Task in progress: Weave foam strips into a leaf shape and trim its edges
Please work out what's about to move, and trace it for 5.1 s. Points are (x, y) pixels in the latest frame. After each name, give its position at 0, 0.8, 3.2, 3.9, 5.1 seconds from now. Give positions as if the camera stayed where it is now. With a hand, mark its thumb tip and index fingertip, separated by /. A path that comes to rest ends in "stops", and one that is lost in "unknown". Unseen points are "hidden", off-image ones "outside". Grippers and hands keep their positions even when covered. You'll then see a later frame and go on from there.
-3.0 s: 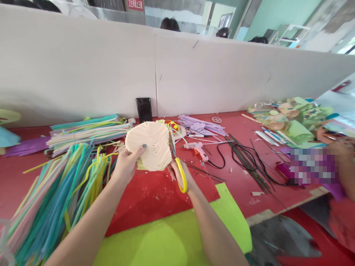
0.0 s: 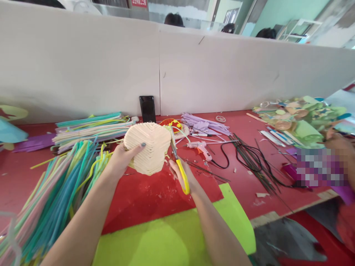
cream and yellow woven leaf: (148, 147) (148, 149) (138, 152) stops
left hand: (145, 146)/(143, 143) (146, 147)/(143, 144) (134, 147)/(132, 144) (132, 148)/(130, 146) (132, 147)/(129, 145)
right hand: (170, 161)/(171, 167) (172, 159)/(174, 168) (166, 164)/(170, 172) (165, 166)/(166, 171) (166, 166)/(165, 172)

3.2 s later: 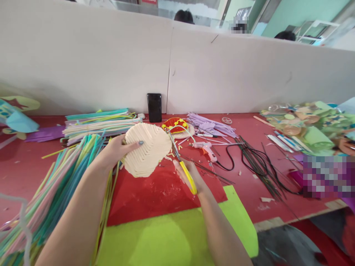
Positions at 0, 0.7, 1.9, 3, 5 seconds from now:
cream and yellow woven leaf: (146, 149) (143, 150) (144, 150) (142, 151) (139, 154)

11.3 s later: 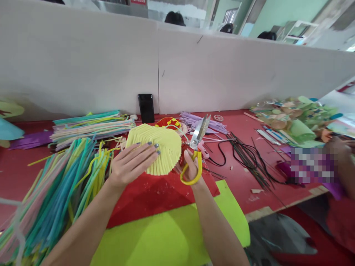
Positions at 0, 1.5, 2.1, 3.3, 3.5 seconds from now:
cream and yellow woven leaf: (155, 149) (159, 156) (158, 137) (150, 156) (155, 151)
yellow-handled scissors: (196, 151) (195, 152) (199, 153) (183, 153) (187, 153)
left hand: (148, 159)/(159, 157) (152, 154)/(154, 147) (148, 145)/(148, 140) (143, 141)/(141, 135) (135, 135)/(146, 138)
right hand: (184, 152)/(178, 155) (177, 154)/(181, 151) (178, 154)/(184, 148) (167, 156)/(172, 158) (169, 155)/(176, 156)

